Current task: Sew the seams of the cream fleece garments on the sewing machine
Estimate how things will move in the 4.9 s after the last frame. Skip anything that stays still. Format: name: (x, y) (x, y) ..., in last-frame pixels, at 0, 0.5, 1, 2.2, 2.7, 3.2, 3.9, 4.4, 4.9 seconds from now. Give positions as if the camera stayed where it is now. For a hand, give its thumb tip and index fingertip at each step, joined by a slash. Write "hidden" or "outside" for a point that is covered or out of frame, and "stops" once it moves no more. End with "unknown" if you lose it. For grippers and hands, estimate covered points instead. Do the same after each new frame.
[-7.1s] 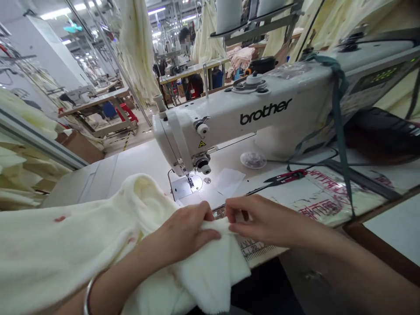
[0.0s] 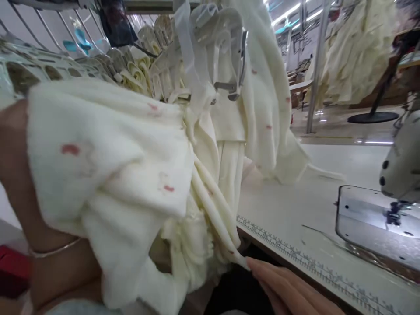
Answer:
cream fleece garment: hidden (138, 165) (255, 223) (215, 197) (265, 213) (337, 236) (278, 213) (266, 209) (292, 185)

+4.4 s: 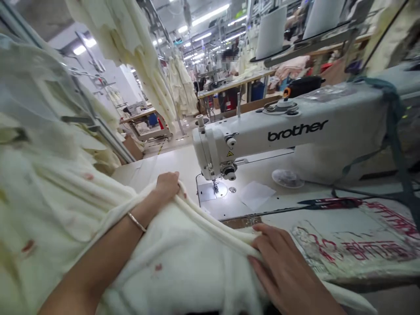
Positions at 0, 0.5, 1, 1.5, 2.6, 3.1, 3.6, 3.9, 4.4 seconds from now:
cream fleece garment: (154, 254) (162, 214) (153, 225) (158, 212) (162, 201) (160, 202) (156, 204) (156, 202) (156, 206)
left hand: (179, 180)/(178, 178) (218, 250)/(217, 250) (231, 232)/(227, 225) (235, 227)/(230, 227) (213, 191)/(207, 191) (212, 190)/(204, 187) (213, 185)/(212, 187) stops
right hand: (257, 255)/(255, 255) (274, 268)/(259, 260) (263, 228)/(259, 232) (248, 223)/(245, 221) unknown

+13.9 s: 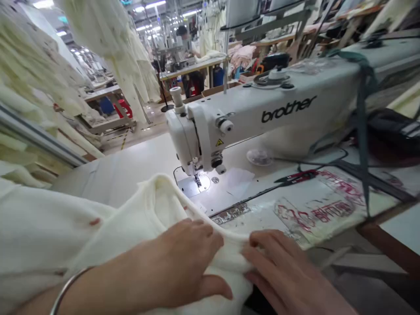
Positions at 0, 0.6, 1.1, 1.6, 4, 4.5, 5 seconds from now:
cream fleece garment: (115, 232) (132, 258) (140, 248) (138, 250) (119, 225) stops
left hand: (218, 265)/(211, 246) (236, 245)/(230, 237) (252, 253)/(240, 230) (238, 233)/(234, 235) unknown
right hand: (265, 259)/(251, 259) (264, 236)/(270, 243) (264, 241)/(262, 237) (257, 229)/(256, 226) (222, 191)/(211, 196) (224, 188)/(220, 199) (224, 190)/(219, 199)

